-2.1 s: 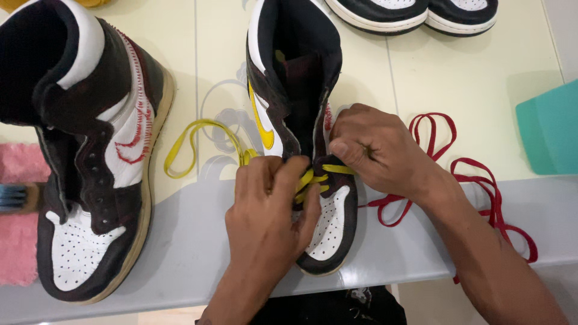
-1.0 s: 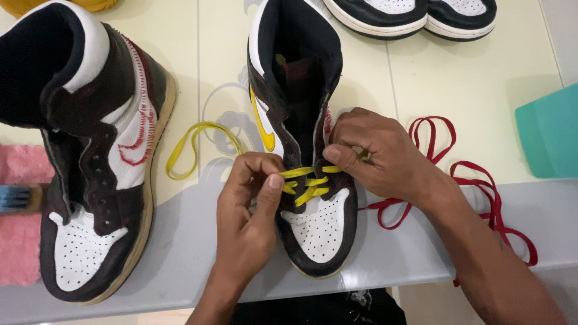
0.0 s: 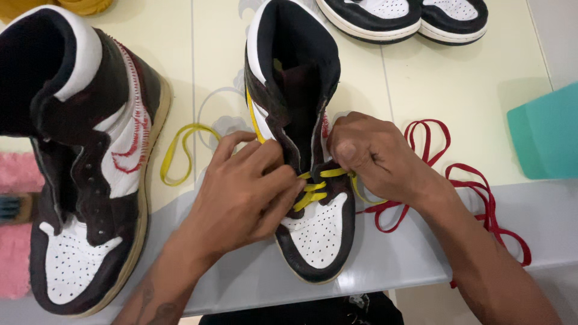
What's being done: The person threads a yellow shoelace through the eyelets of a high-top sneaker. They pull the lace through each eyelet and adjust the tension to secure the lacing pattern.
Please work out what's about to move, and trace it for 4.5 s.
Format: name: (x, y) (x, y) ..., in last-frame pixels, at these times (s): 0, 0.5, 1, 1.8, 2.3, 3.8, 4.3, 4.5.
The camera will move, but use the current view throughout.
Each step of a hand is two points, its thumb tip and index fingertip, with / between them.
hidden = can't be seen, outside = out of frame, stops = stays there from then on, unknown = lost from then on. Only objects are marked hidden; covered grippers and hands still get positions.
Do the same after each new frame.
yellow shoelace: (305, 181) (300, 175) (280, 173) (285, 178) (281, 178) (276, 189) (295, 186) (277, 171)
left hand: (300, 177)/(279, 189) (301, 173)/(289, 177) (307, 178)/(283, 174) (295, 168)/(285, 170) (306, 187)/(295, 167) (298, 175)/(302, 153) (289, 166)/(293, 162) (293, 170)/(272, 168)

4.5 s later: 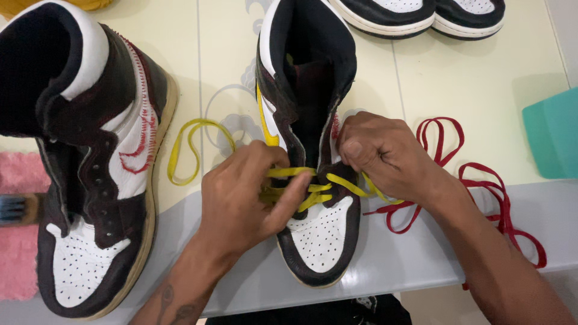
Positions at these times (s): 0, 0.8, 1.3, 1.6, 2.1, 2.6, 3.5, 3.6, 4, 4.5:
left hand: (306, 171)/(284, 169) (313, 179)/(290, 168) (280, 153)/(276, 174) (313, 171)/(291, 175) (316, 181)/(287, 176) (271, 150)/(271, 176) (263, 149)/(259, 164) (272, 157)/(266, 156) (319, 175)/(277, 175) (271, 150)/(266, 177)
right hand: (351, 144)/(360, 166) (351, 141)/(359, 166) (349, 142)/(362, 167) (349, 141)/(361, 167) (349, 141)/(359, 167) (356, 137)/(359, 168) (332, 148)/(339, 152) stops

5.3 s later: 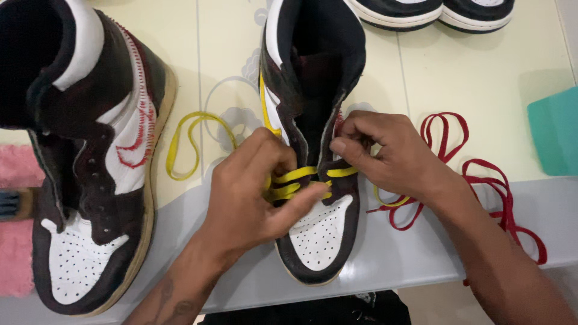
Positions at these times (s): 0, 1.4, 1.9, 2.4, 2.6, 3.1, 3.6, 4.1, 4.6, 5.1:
yellow shoelace: (293, 175) (288, 174) (291, 156) (282, 153) (287, 154) (283, 146) (279, 162) (280, 150) (286, 164) (285, 155)
left hand: (326, 184)/(288, 174) (307, 159)/(288, 173) (319, 167)/(287, 156) (261, 135)/(265, 167) (313, 159)/(283, 173) (295, 160)/(278, 170) (297, 162)/(288, 174) (256, 129)/(222, 91) (289, 167)/(275, 160) (260, 133)/(256, 151)
right hand: (336, 141)/(348, 148) (334, 141)/(349, 148) (333, 141)/(348, 149) (334, 143)/(347, 147) (334, 142)/(347, 148) (334, 142)/(346, 146) (333, 141)/(352, 148) (334, 144)/(343, 130) (309, 151)/(345, 155) (341, 146)/(361, 150)

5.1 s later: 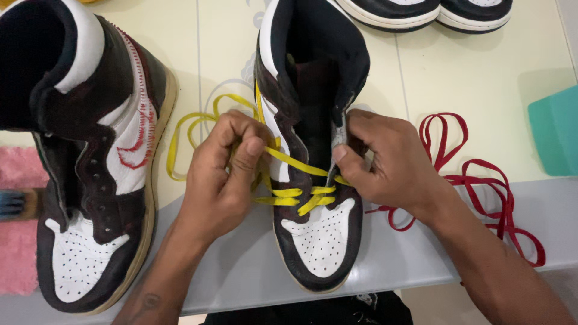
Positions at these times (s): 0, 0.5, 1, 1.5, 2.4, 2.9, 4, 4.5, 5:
yellow shoelace: (282, 158) (308, 171) (302, 169) (283, 153) (305, 170) (297, 163) (291, 159) (297, 165) (310, 170)
left hand: (256, 137)/(253, 155) (302, 168)/(298, 162) (298, 165)/(285, 165) (267, 149)/(259, 134) (305, 171)/(289, 164) (304, 172)/(285, 154) (279, 156)/(273, 152) (285, 155)/(284, 160) (303, 170)/(298, 163)

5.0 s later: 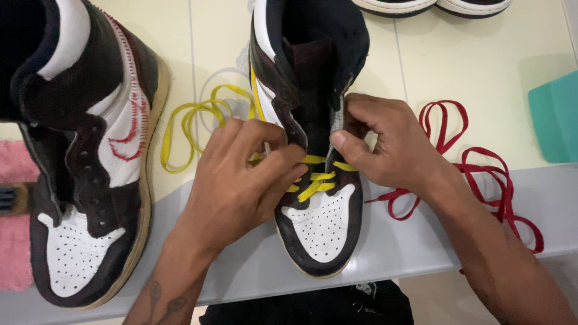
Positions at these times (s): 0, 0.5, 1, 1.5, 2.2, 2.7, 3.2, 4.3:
yellow shoelace: (309, 160) (294, 158) (289, 147) (299, 156) (307, 159) (290, 157) (311, 167) (305, 187)
left hand: (302, 161)/(297, 153) (299, 167)/(289, 146) (270, 137)/(264, 139) (279, 141)/(281, 153) (299, 158)/(296, 156) (300, 154)/(294, 152) (298, 161)/(299, 172) (268, 170)/(307, 144)
right hand: (335, 132)/(363, 139) (336, 133)/(362, 141) (335, 132)/(360, 139) (335, 133)/(360, 140) (334, 133)/(360, 141) (326, 138)/(356, 145) (340, 128)/(361, 141) (330, 183)/(332, 170)

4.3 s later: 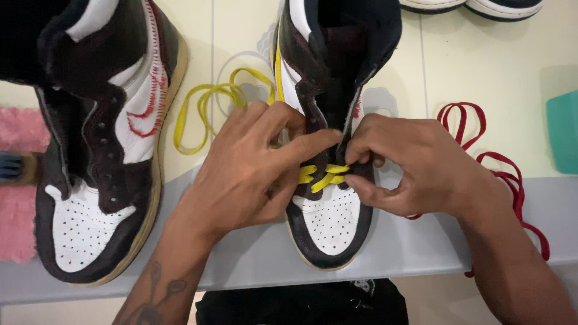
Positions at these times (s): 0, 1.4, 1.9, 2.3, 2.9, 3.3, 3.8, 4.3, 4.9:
left hand: (291, 159)/(335, 135) (286, 152)/(316, 143) (289, 150)/(319, 141) (286, 145)/(319, 140) (293, 142)/(325, 121) (295, 143)/(305, 132) (303, 136)/(307, 128) (304, 135)/(311, 126) (303, 136)/(313, 127)
right hand: (350, 177)/(354, 164) (340, 167)/(348, 164) (330, 170)/(350, 160) (357, 164)/(371, 165) (337, 178)/(348, 161) (338, 174)/(341, 164) (339, 168)/(348, 159) (338, 166)/(352, 156) (341, 157)/(352, 153)

